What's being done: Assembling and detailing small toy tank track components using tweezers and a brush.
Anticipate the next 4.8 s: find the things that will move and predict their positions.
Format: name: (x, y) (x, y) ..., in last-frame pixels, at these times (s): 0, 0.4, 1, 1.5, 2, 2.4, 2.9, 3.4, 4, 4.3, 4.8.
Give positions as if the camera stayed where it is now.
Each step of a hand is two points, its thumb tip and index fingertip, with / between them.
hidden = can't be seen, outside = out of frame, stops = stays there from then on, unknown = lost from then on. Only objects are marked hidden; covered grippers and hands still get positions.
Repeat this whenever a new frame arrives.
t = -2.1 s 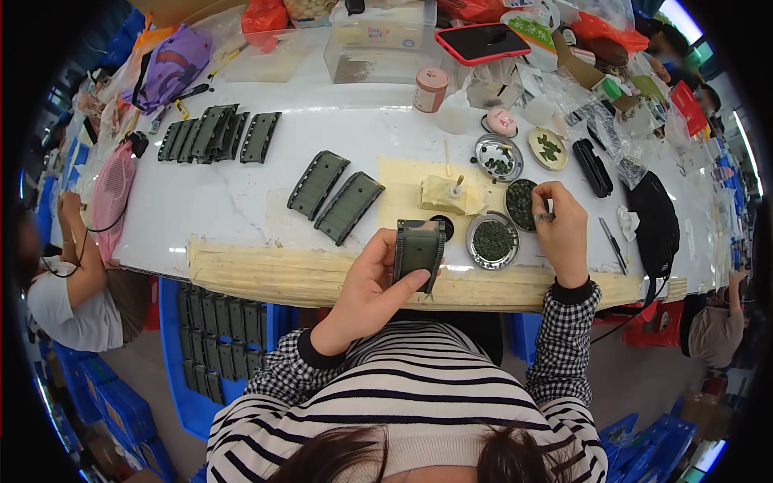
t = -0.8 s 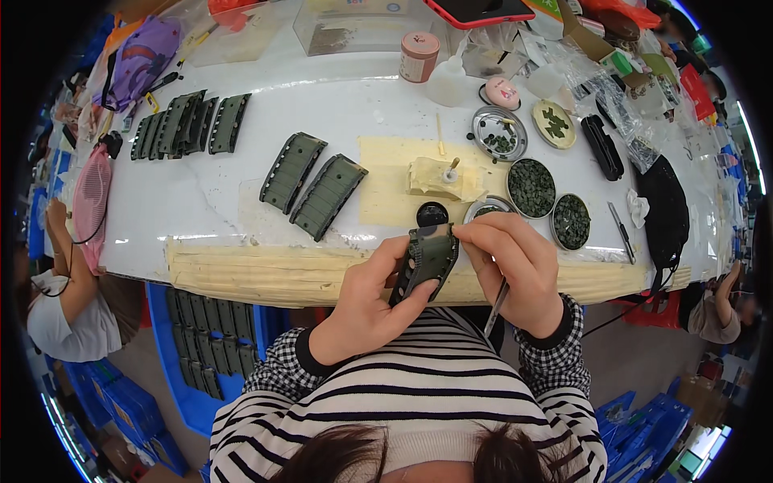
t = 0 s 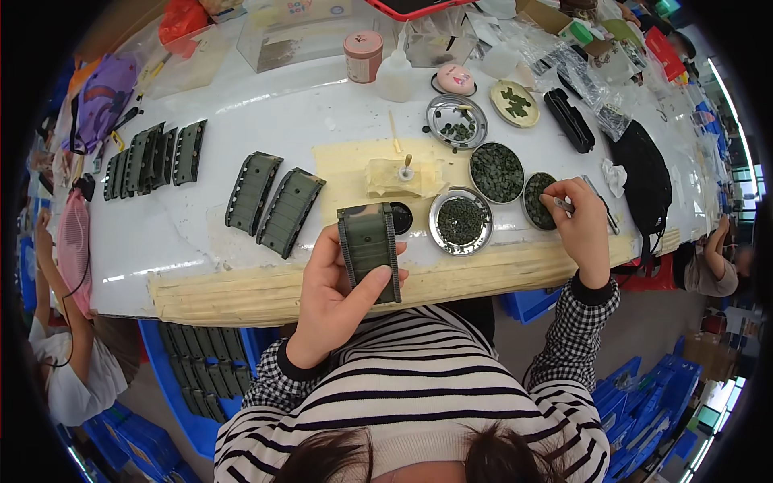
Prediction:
metal tweezers: (564, 206) (569, 206) (571, 216) (570, 237) (463, 280) (452, 307) (443, 315) (429, 296) (428, 315) (445, 303) (462, 194)
left hand: (383, 272)/(370, 227) (383, 275)/(373, 228) (381, 273)/(370, 227) (376, 262)/(351, 201) (368, 252)/(388, 255) (363, 248)/(376, 264) (380, 259)/(380, 237) (384, 272)/(360, 207) (378, 278)/(365, 216) (375, 274)/(363, 210) (368, 264)/(361, 218)
right hand: (553, 203)/(554, 194) (558, 204)/(559, 194) (558, 199)/(555, 187) (532, 206)/(529, 190) (392, 268)/(378, 246) (398, 271)/(384, 249) (413, 260)/(403, 248) (398, 241)/(389, 221) (393, 266)/(385, 237) (388, 268)/(389, 233) (430, 165)/(434, 150)

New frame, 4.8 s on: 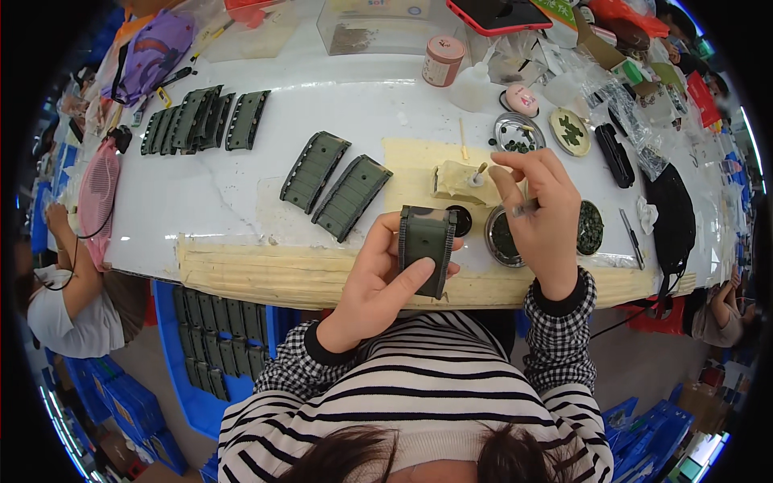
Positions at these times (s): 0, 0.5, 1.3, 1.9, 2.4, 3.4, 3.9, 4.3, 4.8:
green toy tank track chassis: (425, 248) (422, 267) (424, 273) (422, 258) (428, 259) (404, 266) stops
metal tweezers: (523, 208) (575, 270) (567, 236) (587, 277) (537, 266) (522, 243) (515, 283) stops
thin glue applicator brush: (482, 169) (498, 205) (492, 202) (520, 210) (467, 229) (476, 169) stops
left hand: (428, 260)/(426, 214) (405, 234)/(447, 217) (406, 236)/(448, 226) (429, 265)/(434, 218) (422, 261)/(439, 218) (386, 230)/(424, 223) (388, 233)/(427, 226) (389, 232)/(427, 228) (393, 235)/(427, 233)
right hand: (498, 176)/(504, 163) (514, 200)/(519, 188) (511, 195)/(504, 186) (525, 200)/(529, 188) (476, 223)/(473, 215) (547, 239)/(515, 196) (478, 287)/(472, 247) unknown

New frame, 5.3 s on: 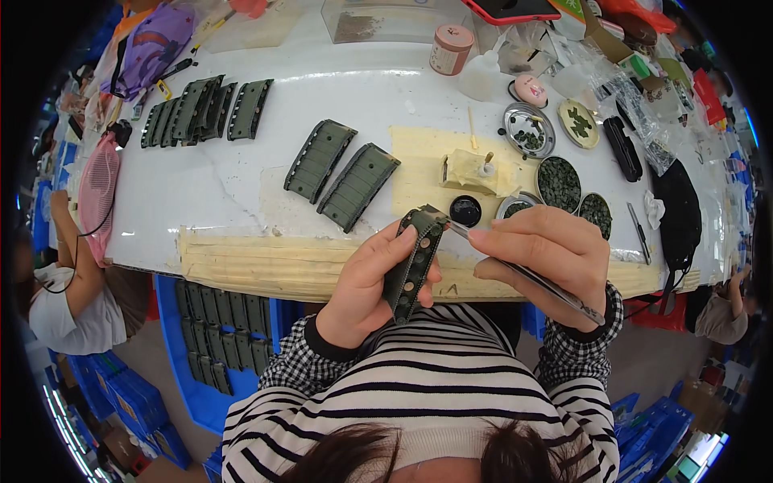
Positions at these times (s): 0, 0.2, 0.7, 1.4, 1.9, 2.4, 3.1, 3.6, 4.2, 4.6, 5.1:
green toy tank track chassis: (413, 262) (414, 263) (412, 265) (411, 245) (418, 256) (417, 262) (418, 270) (417, 273) (422, 276) (420, 278) (426, 270)
metal tweezers: (527, 272) (528, 272) (527, 277) (549, 276) (541, 288) (561, 264) (494, 272) (494, 270) (502, 298) (497, 306) (541, 282)
left hand: (403, 225)/(440, 222) (404, 227)/(440, 224) (406, 229)/(435, 231) (409, 252)/(408, 227) (417, 265)/(410, 235) (412, 268)/(425, 236) (384, 246)/(440, 243) (380, 245)/(443, 242) (392, 247)/(450, 252) (392, 251)/(451, 246) (384, 238)/(447, 240)
right hand: (486, 276)/(479, 235) (483, 273)/(478, 236) (481, 274)/(477, 244) (507, 288)/(509, 250) (491, 292)/(494, 259) (509, 293)/(517, 254) (455, 298)/(452, 274) (456, 303)/(452, 265) (451, 304)/(441, 266) (447, 305)/(437, 270) (495, 279)/(489, 244)

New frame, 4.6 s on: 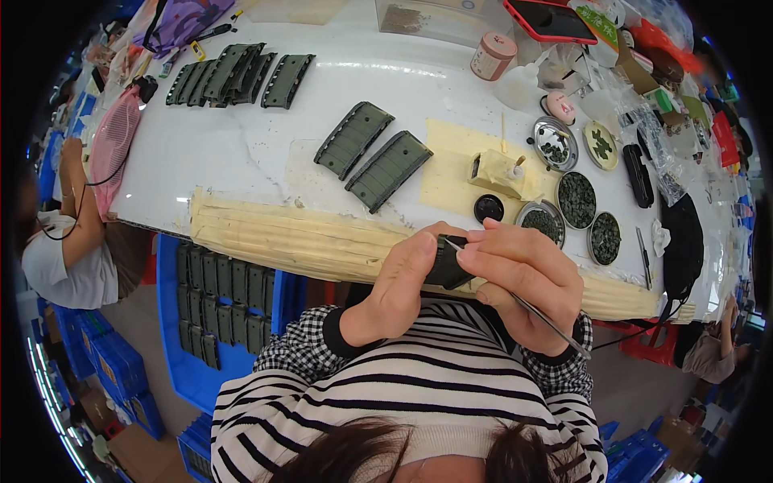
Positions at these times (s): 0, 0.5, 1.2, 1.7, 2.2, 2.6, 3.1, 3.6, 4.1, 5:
green toy tank track chassis: (447, 263) (453, 256) (443, 221) (440, 223) (439, 224) (408, 210) (291, 120) (328, 131) stops
green toy tank track chassis: (286, 81) (286, 81) (286, 81) (286, 81) (286, 81) (286, 81) (286, 81) (286, 81) (375, 166) (429, 225)
metal tweezers: (518, 298) (564, 278) (549, 194) (554, 223) (549, 225) (560, 206) (561, 206) (561, 222) (540, 244) (580, 253)
thin glue applicator brush: (519, 162) (519, 162) (520, 162) (505, 209) (500, 211) (529, 163) (520, 161) stops
left hand: (422, 234)/(475, 239) (414, 221)/(470, 233) (454, 240)/(461, 192) (451, 242)/(467, 197) (451, 243)/(466, 197) (415, 221)/(407, 171) (304, 132)/(285, 95) (314, 97)/(292, 84) (353, 193)/(333, 150) (420, 215)/(433, 188)
right hand: (469, 294)/(467, 256) (521, 270)/(520, 236) (528, 169)/(536, 158) (507, 201)/(514, 197) (499, 203)/(512, 197) (538, 163)/(548, 157) (532, 183)/(545, 153) (530, 199)/(541, 172) (475, 256)/(517, 234) (557, 243)/(571, 217)

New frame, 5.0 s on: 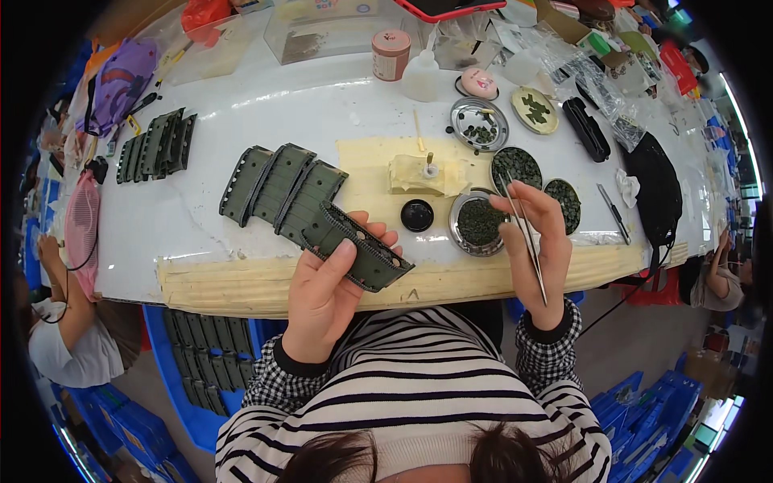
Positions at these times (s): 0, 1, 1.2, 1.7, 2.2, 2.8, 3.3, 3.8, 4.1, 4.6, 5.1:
green toy tank track chassis: (356, 248) (380, 263) (381, 263) (408, 261) (402, 273) (400, 269) (400, 267) (395, 269) (347, 247) (341, 255) (347, 245)
metal tweezers: (525, 235) (530, 206) (532, 206) (510, 270) (476, 321) (462, 324) (457, 322) (506, 284) (487, 233) (480, 233) (492, 284)
left hand: (343, 242)/(356, 209) (370, 254)/(382, 228) (371, 254)/(391, 255) (407, 246)/(420, 258) (381, 238)/(402, 267) (385, 238)/(410, 262) (385, 238)/(409, 263) (380, 242)/(392, 216) (347, 250)/(332, 192) (326, 248)/(338, 207) (335, 234)/(348, 209)
right hand: (496, 231)/(507, 199) (494, 198)/(494, 198) (496, 197)/(494, 196) (443, 276)/(438, 258) (421, 330)/(415, 279) (413, 324)/(411, 276) (410, 323)/(411, 274) (447, 269)/(440, 251) (447, 225)/(442, 216) (442, 223)/(436, 215) (446, 276)/(426, 257)

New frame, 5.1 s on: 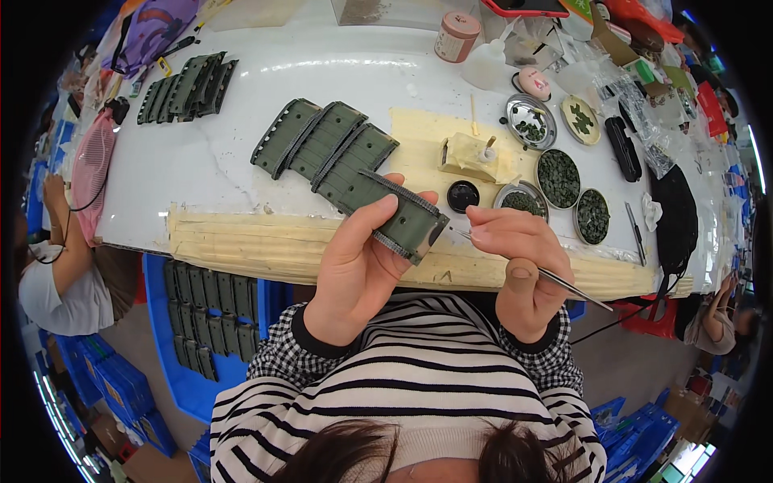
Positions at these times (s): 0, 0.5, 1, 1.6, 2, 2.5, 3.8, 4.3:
metal tweezers: (542, 273) (530, 265) (528, 263) (521, 270) (517, 280) (516, 290) (514, 302) (515, 303)
left hand: (382, 200)/(396, 177) (388, 200)/(399, 180) (389, 201)/(402, 182) (389, 203)/(399, 184) (390, 207)/(400, 188) (393, 206)/(408, 185) (394, 208)/(411, 183) (397, 210)/(415, 186)
right hand: (499, 259)/(480, 237) (482, 249)/(467, 229) (485, 248)/(467, 227) (472, 252)/(459, 235) (465, 261)/(458, 243) (466, 274)/(460, 249) (458, 292)/(454, 260) (460, 295)/(459, 263)

